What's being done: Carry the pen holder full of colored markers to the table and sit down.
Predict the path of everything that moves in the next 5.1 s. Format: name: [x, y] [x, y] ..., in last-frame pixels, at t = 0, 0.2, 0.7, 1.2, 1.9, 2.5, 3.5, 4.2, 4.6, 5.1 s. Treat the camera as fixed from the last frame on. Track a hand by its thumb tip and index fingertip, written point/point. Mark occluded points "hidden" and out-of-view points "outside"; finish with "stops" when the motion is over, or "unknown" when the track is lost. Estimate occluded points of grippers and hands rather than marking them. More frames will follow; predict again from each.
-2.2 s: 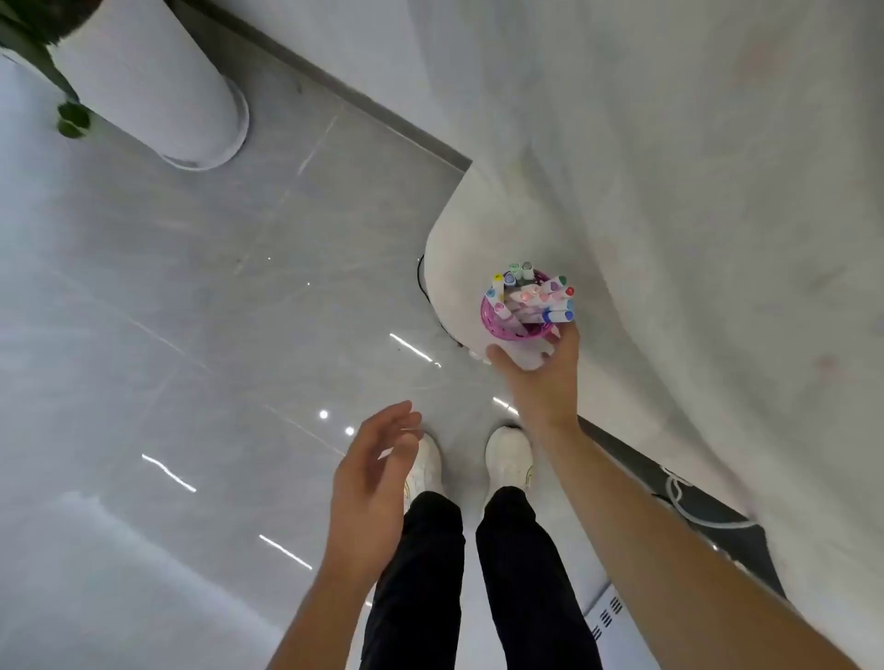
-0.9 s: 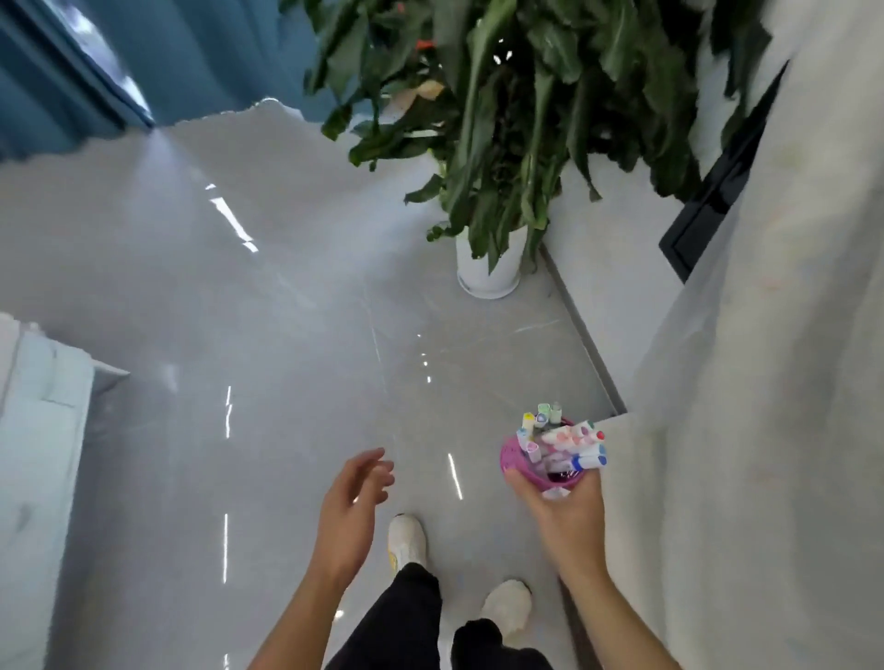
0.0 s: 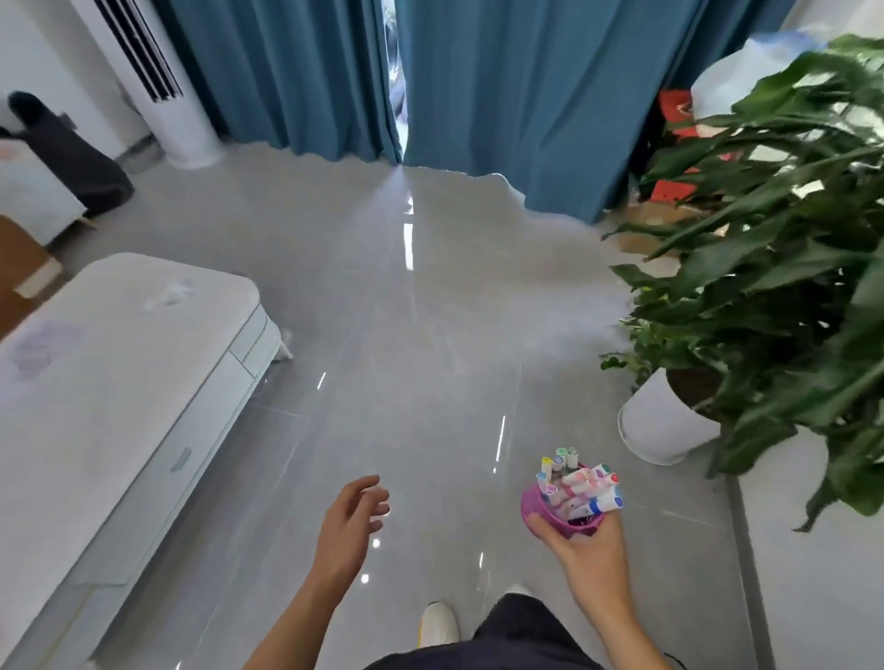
pink perforated pen holder: [561, 508] [523, 442] [479, 291] [435, 218] [367, 129] [335, 84] [220, 54] [128, 50] [68, 71] outside
white marker with blue band: [599, 506] [557, 433] [497, 276] [449, 202] [378, 115] [342, 69] [222, 39] [122, 36] [58, 59] outside
bunch of colored markers: [575, 483] [536, 417] [480, 272] [436, 201] [367, 114] [332, 71] [213, 43] [115, 41] [51, 65] outside
left hand: [380, 493]/[385, 480] [370, 443]/[373, 438] [361, 322]/[361, 316] [341, 246]/[340, 242] [292, 165]/[292, 163] [278, 116]/[274, 116] [184, 89]/[181, 90] [121, 87]/[116, 90] [72, 112]/[68, 116] [10, 136]/[8, 139]
right hand: [531, 523]/[560, 493] [497, 454]/[525, 426] [460, 306]/[478, 276] [422, 230]/[433, 209] [357, 139]/[364, 124] [330, 95]/[331, 78] [218, 63]/[215, 51] [133, 58]/[121, 50] [76, 79]/[59, 73] outside

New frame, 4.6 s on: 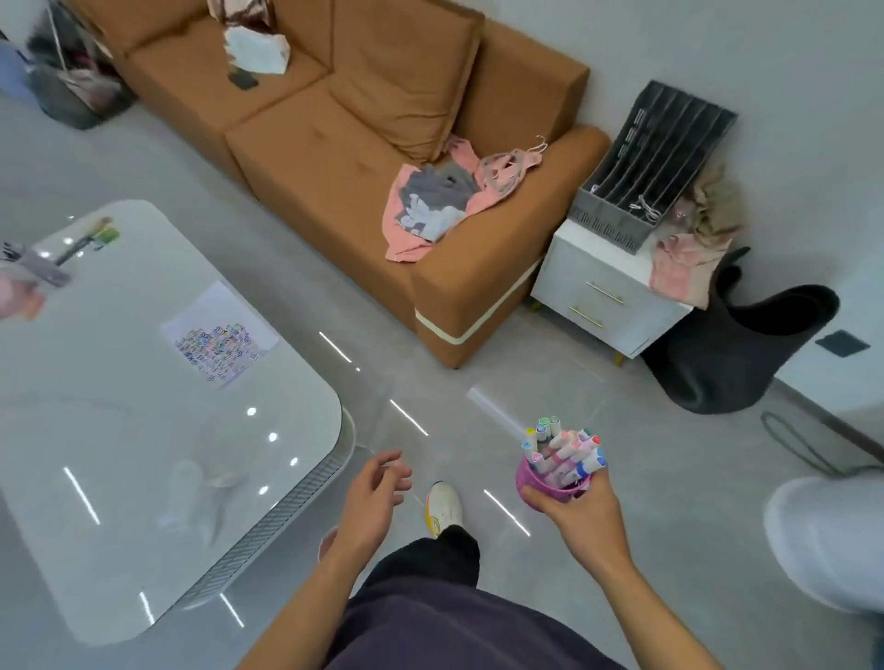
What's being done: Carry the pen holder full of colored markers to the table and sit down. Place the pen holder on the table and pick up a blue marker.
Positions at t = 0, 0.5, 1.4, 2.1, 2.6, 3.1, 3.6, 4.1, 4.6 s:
pink perforated pen holder: [552, 479] [462, 318] [331, 190] [200, 184] [177, 200] [207, 234] [253, 296] [265, 351] [270, 369]
white marker with blue band: [584, 468] [480, 294] [327, 163] [186, 159] [151, 187] [181, 225] [236, 287] [246, 348] [248, 369]
bunch of colored markers: [559, 450] [456, 286] [307, 164] [166, 163] [141, 192] [178, 230] [235, 293] [249, 352] [253, 374]
left hand: [402, 468]/[404, 456] [342, 363]/[351, 358] [257, 259]/[259, 258] [179, 259]/[178, 257] [207, 216]/[177, 230] [215, 224]/[199, 248] [255, 285]/[247, 307] [262, 336]/[261, 360] [268, 357]/[266, 379]
right hand: [523, 494]/[555, 455] [439, 336]/[456, 300] [326, 206]/[316, 180] [205, 199]/[182, 179] [193, 197]/[163, 205] [217, 225]/[183, 232] [262, 288]/[235, 301] [259, 316]/[236, 321] [254, 314]/[239, 323]

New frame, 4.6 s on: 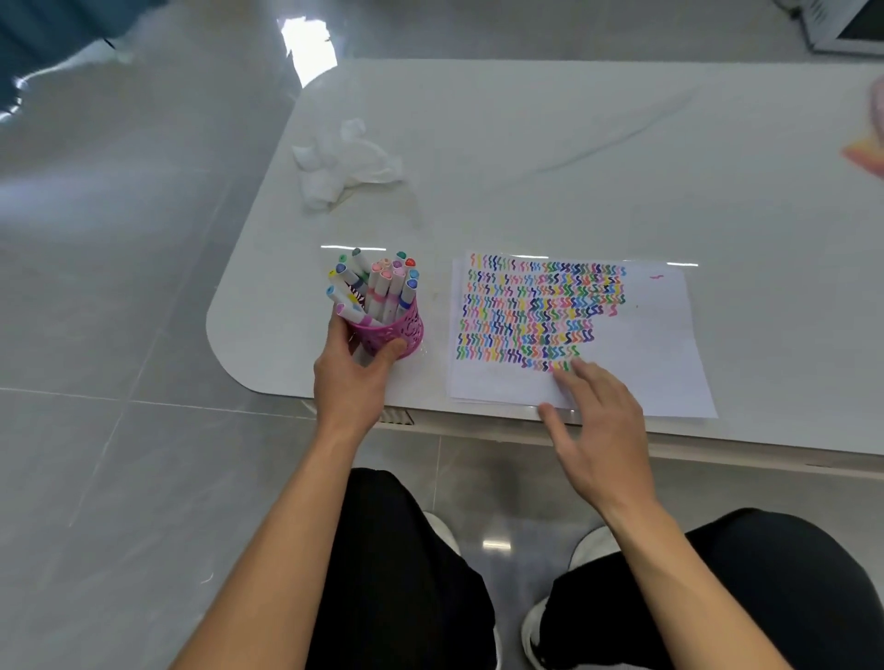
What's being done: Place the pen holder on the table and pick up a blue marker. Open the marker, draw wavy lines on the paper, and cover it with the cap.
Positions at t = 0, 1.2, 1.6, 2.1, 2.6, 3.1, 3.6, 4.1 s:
white marker with blue band: [407, 294] [417, 290] [418, 286] [449, 276] [570, 374] [598, 393] [613, 398] [612, 402]
small white marker cap: hidden hidden hidden [418, 291] [553, 362] [571, 381] [591, 385] [593, 387]
left hand: [404, 341]/[366, 306] [414, 340]/[358, 307] [404, 326]/[359, 299] [404, 336]/[347, 302] [482, 364]/[491, 356] [577, 377]/[582, 379] [594, 383]/[606, 389] [589, 381]/[602, 389]
right hand: [545, 405]/[556, 372] [472, 362]/[468, 336] [404, 287]/[421, 277] [467, 251]/[485, 254] [538, 363]/[539, 346] [576, 393]/[596, 375] [605, 392]/[613, 399] [605, 394]/[617, 406]

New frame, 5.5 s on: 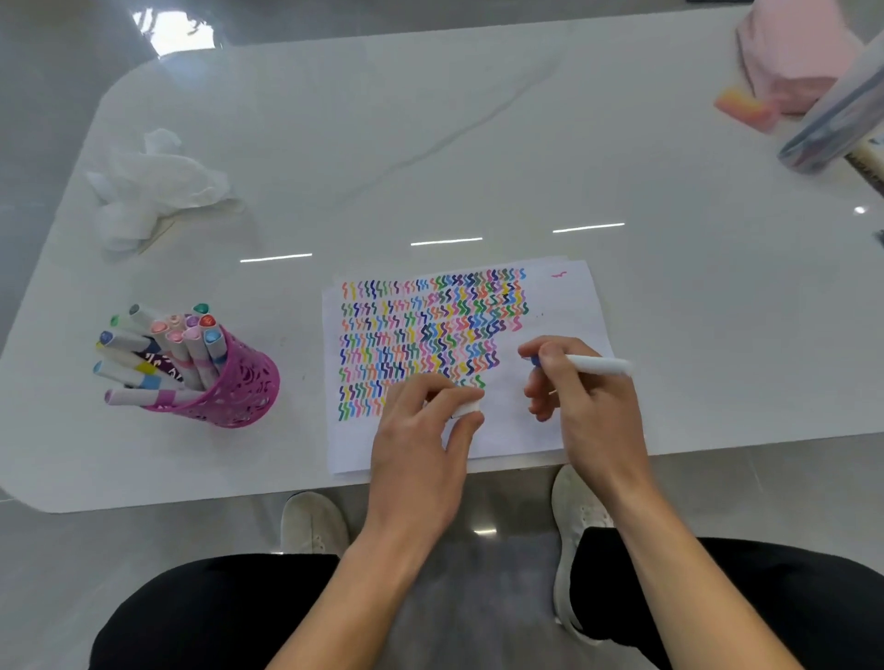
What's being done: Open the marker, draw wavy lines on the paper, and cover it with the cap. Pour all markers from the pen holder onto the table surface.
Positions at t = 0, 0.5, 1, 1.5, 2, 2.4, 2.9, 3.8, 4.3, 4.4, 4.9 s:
white marker with blue band: [579, 365] [554, 350] [546, 354] [487, 378] [436, 375] [414, 383] [399, 385] [289, 369] hidden hidden hidden
small white marker cap: [467, 407] [478, 392] [464, 380] [394, 396] [357, 414] [341, 423] [330, 430] [260, 419] hidden hidden hidden
bunch of colored markers: [163, 356] [163, 356] [163, 356] [163, 356] [163, 356] [163, 356] [163, 356] [163, 356] [163, 356] [163, 356] [185, 341]
left hand: [474, 415]/[479, 393] [477, 406]/[484, 385] [467, 390]/[470, 367] [421, 399]/[412, 373] [389, 410]/[390, 388] [374, 419]/[370, 401] [364, 421]/[362, 406] [306, 400]/[289, 384] [223, 406]/[144, 398] [204, 401]/[118, 381] [223, 393]/[142, 355]
right hand: [549, 347]/[523, 355] [518, 341]/[526, 340] [508, 342]/[512, 335] [452, 375]/[452, 375] [413, 381]/[407, 390] [394, 388]/[387, 406] [375, 392]/[373, 422] [363, 417]/[369, 406] [142, 412]/[221, 299] [126, 406]/[208, 298] [136, 401]/[197, 299]

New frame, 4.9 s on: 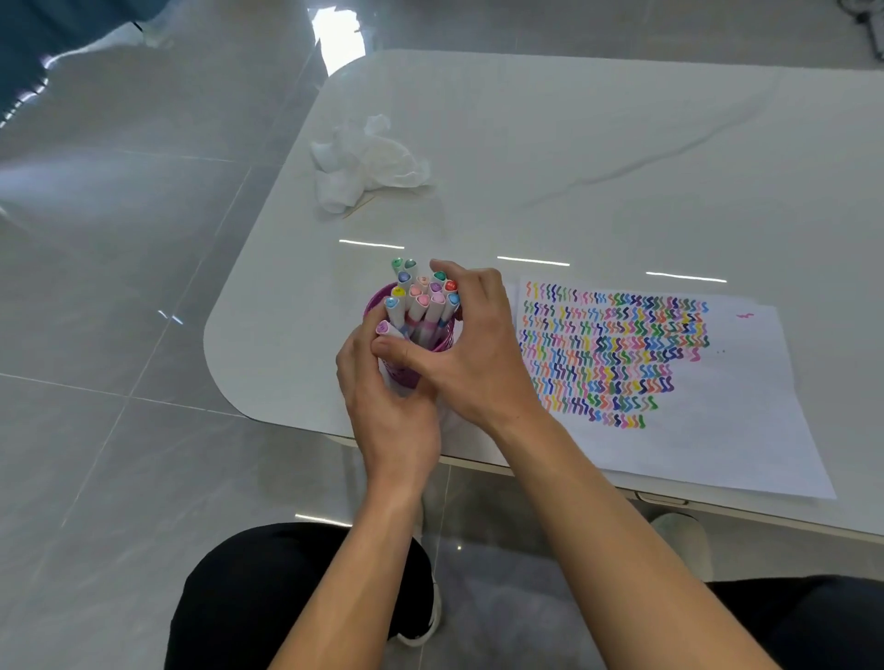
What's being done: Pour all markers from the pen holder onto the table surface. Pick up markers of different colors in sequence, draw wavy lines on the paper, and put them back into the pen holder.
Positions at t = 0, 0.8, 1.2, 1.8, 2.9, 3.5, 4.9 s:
pink perforated pen holder: [405, 345] [404, 352] [404, 352] [401, 351] [378, 308] stops
white marker with blue band: hidden hidden hidden hidden [483, 360] [483, 360] [535, 368]
small white marker cap: hidden hidden hidden hidden [473, 379] [473, 379] [548, 400]
bunch of colored markers: [420, 301] [410, 302] [404, 306] [403, 308] [467, 322] [459, 317] [471, 312]
left hand: [431, 354]/[382, 305] [439, 359]/[393, 306] [441, 364]/[394, 306] [435, 362]/[376, 294] [403, 328]/[321, 289] [407, 345]/[328, 323] [523, 382]/[511, 379]
right hand: [377, 342]/[431, 267] [366, 322]/[396, 273] [375, 311]/[396, 286] [378, 291]/[400, 291] [495, 256]/[485, 280] [476, 239]/[483, 263] [649, 390]/[645, 390]

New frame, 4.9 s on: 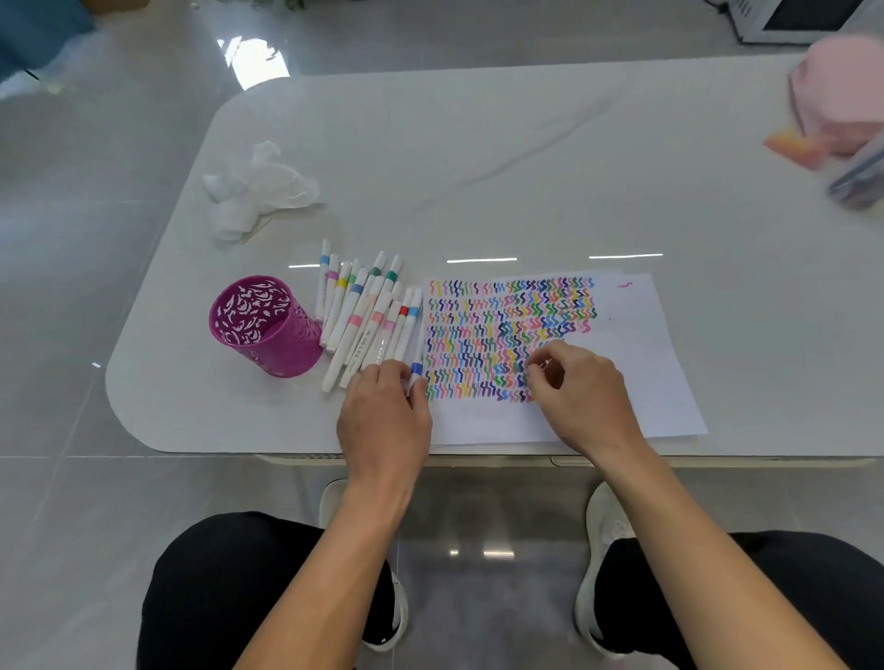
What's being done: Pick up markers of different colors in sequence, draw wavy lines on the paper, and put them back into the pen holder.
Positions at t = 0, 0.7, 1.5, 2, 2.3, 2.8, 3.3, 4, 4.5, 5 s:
white marker with blue band: [418, 359] [460, 330] [635, 369] [614, 352] [696, 314] [642, 342] [624, 345] [622, 346] [634, 341] [636, 328]
small white marker cap: [413, 385] [446, 385] [589, 400] [569, 376] [531, 363] [564, 372] [561, 370] [561, 370] [562, 372] [539, 372]
left hand: [416, 374]/[407, 374] [444, 370]/[442, 371] [564, 388]/[569, 412] [557, 379]/[560, 406] [526, 364]/[525, 384] [554, 386]/[556, 373] [554, 389]/[558, 372] [552, 389]/[557, 370] [552, 391]/[558, 370] [532, 357]/[534, 334]
right hand: [530, 364]/[528, 364] [506, 359]/[506, 365] [574, 361]/[569, 388] [561, 354]/[560, 376] [648, 307]/[647, 321] [599, 336]/[605, 338] [584, 335]/[600, 340] [581, 339]/[599, 342] [588, 335]/[604, 338] [602, 333]/[592, 327]

